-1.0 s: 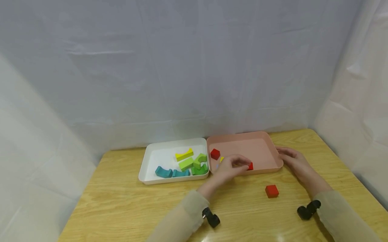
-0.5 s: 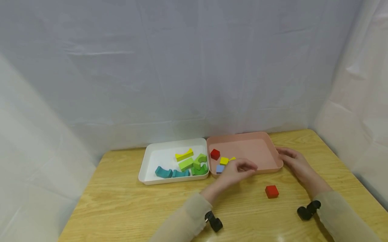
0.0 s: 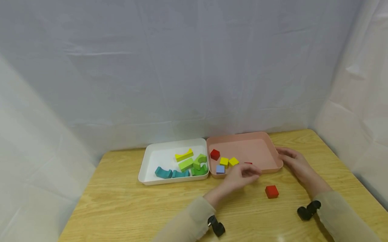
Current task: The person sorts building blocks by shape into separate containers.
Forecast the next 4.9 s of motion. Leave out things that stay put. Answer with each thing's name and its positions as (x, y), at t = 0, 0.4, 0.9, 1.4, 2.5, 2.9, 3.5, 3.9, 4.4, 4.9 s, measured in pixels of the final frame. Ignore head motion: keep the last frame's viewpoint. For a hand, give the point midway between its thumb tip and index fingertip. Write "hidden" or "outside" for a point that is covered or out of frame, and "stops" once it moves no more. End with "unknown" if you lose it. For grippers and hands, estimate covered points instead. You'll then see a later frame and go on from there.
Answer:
left hand: (253, 173) (256, 175) (257, 177) (258, 180) (262, 184) (263, 187) stops

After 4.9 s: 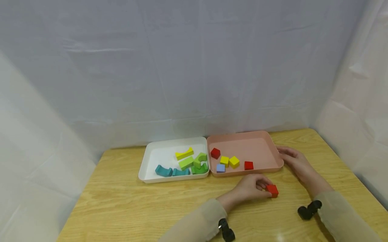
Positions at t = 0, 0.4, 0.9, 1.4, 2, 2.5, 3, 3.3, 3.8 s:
red cube block: (272, 191) (272, 190) (272, 189) (272, 189) (270, 184) (269, 180) (266, 175) (262, 168) hidden
left hand: (264, 188) (264, 187) (264, 186) (263, 185) (262, 180) (260, 176) (258, 171) (254, 165) unknown

